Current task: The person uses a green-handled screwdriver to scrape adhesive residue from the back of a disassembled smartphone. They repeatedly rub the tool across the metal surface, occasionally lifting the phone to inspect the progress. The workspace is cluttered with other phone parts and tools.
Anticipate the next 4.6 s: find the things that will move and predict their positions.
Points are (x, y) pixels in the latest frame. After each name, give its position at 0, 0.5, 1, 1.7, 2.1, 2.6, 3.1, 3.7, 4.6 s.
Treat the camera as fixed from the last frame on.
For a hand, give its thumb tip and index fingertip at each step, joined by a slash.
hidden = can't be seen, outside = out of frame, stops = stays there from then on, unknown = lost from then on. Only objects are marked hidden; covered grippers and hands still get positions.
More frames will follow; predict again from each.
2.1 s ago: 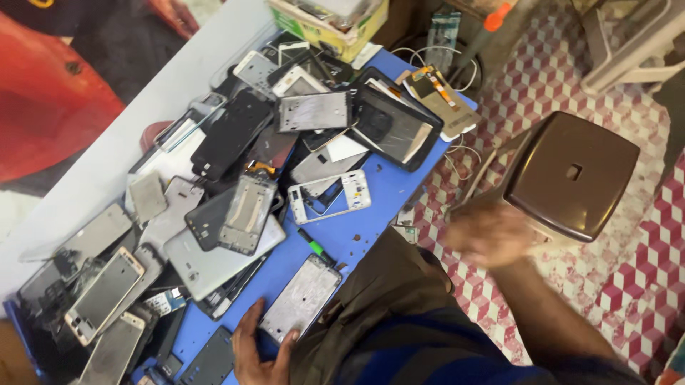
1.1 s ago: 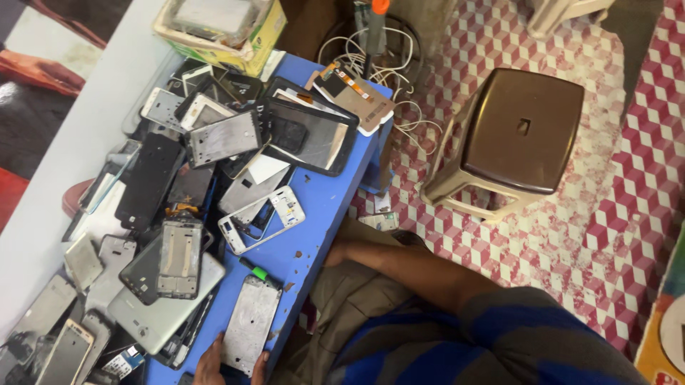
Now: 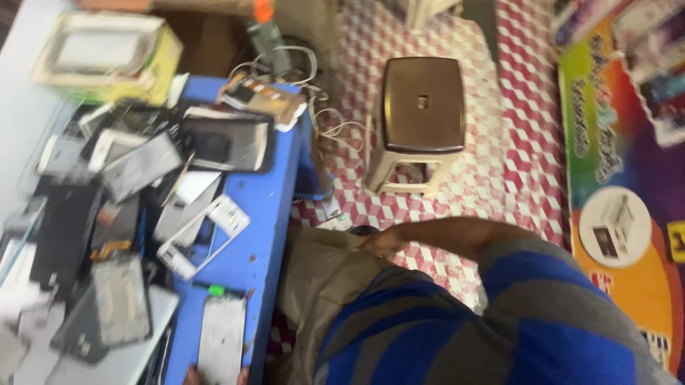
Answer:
left hand: (239, 352)/(189, 352) (232, 349)/(178, 352) (222, 347)/(169, 351) (221, 349)/(176, 353) (226, 347)/(185, 348) (225, 350)/(184, 350) (223, 350)/(182, 350) (218, 372)/(179, 373) (220, 376)/(178, 375)
right hand: (354, 259)/(358, 267) (331, 222)/(332, 223) (320, 209)/(317, 217) (304, 224)/(300, 231) (326, 175)/(318, 188) (312, 202)/(311, 210) (314, 220)/(314, 230) (308, 160)/(311, 167) (211, 212)/(214, 201)

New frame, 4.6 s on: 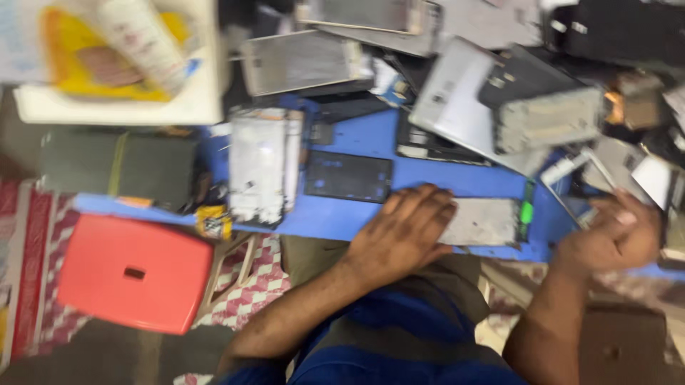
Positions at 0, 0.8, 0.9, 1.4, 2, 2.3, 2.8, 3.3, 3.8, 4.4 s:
green-handled screwdriver: (527, 212) (527, 212) (527, 212) (542, 229) outside outside (558, 214) (562, 209) (562, 209) (556, 212)
left hand: (446, 251)/(451, 206) (461, 251)/(464, 203) stops
right hand: (630, 218)/(617, 197) (672, 224)/outside (597, 213)/(619, 202) (545, 245)/(546, 217) outside outside (566, 219)/(585, 212) (665, 232)/(684, 214) (666, 236)/(680, 227) (563, 225)/(584, 209)

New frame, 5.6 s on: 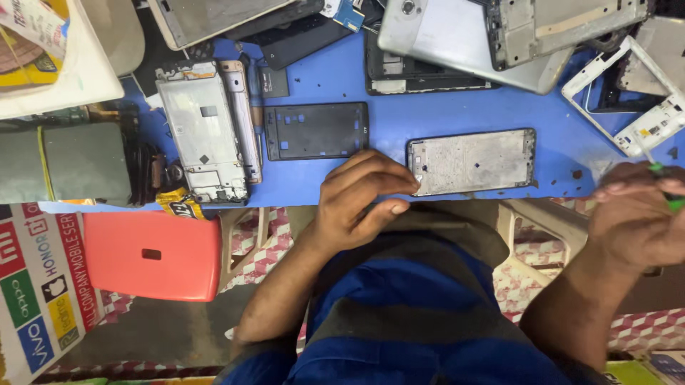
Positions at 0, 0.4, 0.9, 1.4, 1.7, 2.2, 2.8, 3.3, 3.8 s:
green-handled screwdriver: (670, 196) (610, 173) (616, 164) (628, 152) (651, 145) outside outside (656, 87) (673, 87)
black phone frame: (317, 130) (317, 130) (317, 130) (317, 130) (331, 140) (336, 159) (318, 165) stops
blue-handled blade tool: (256, 107) (256, 107) (256, 107) (255, 86) (268, 95) (271, 112) (265, 127) stops
silver phone chassis with square cutout: (202, 134) (202, 134) (202, 134) (202, 134) (202, 134) (202, 134) (230, 114) (306, 80) (334, 49)
rose-gold phone body: (242, 121) (242, 121) (242, 121) (242, 121) (242, 121) (242, 121) (257, 91) (272, 99) (301, 76)
left hand: (414, 204)/(410, 186) (432, 201)/(423, 182) (395, 173)/(383, 165) (286, 118)/(250, 96) (309, 139)/(277, 116) (330, 162)/(297, 143) (239, 203)/(188, 192) (264, 200)/(239, 176) (264, 234)/(269, 231)
right hand: (681, 212)/(647, 204) (626, 174)/(599, 156) (597, 148)/(611, 126) (607, 142)/(615, 119) (623, 130)/(610, 119) (652, 102)/(627, 86) (652, 72)/(648, 62) (616, 76)/(623, 49) (617, 82)/(607, 71)

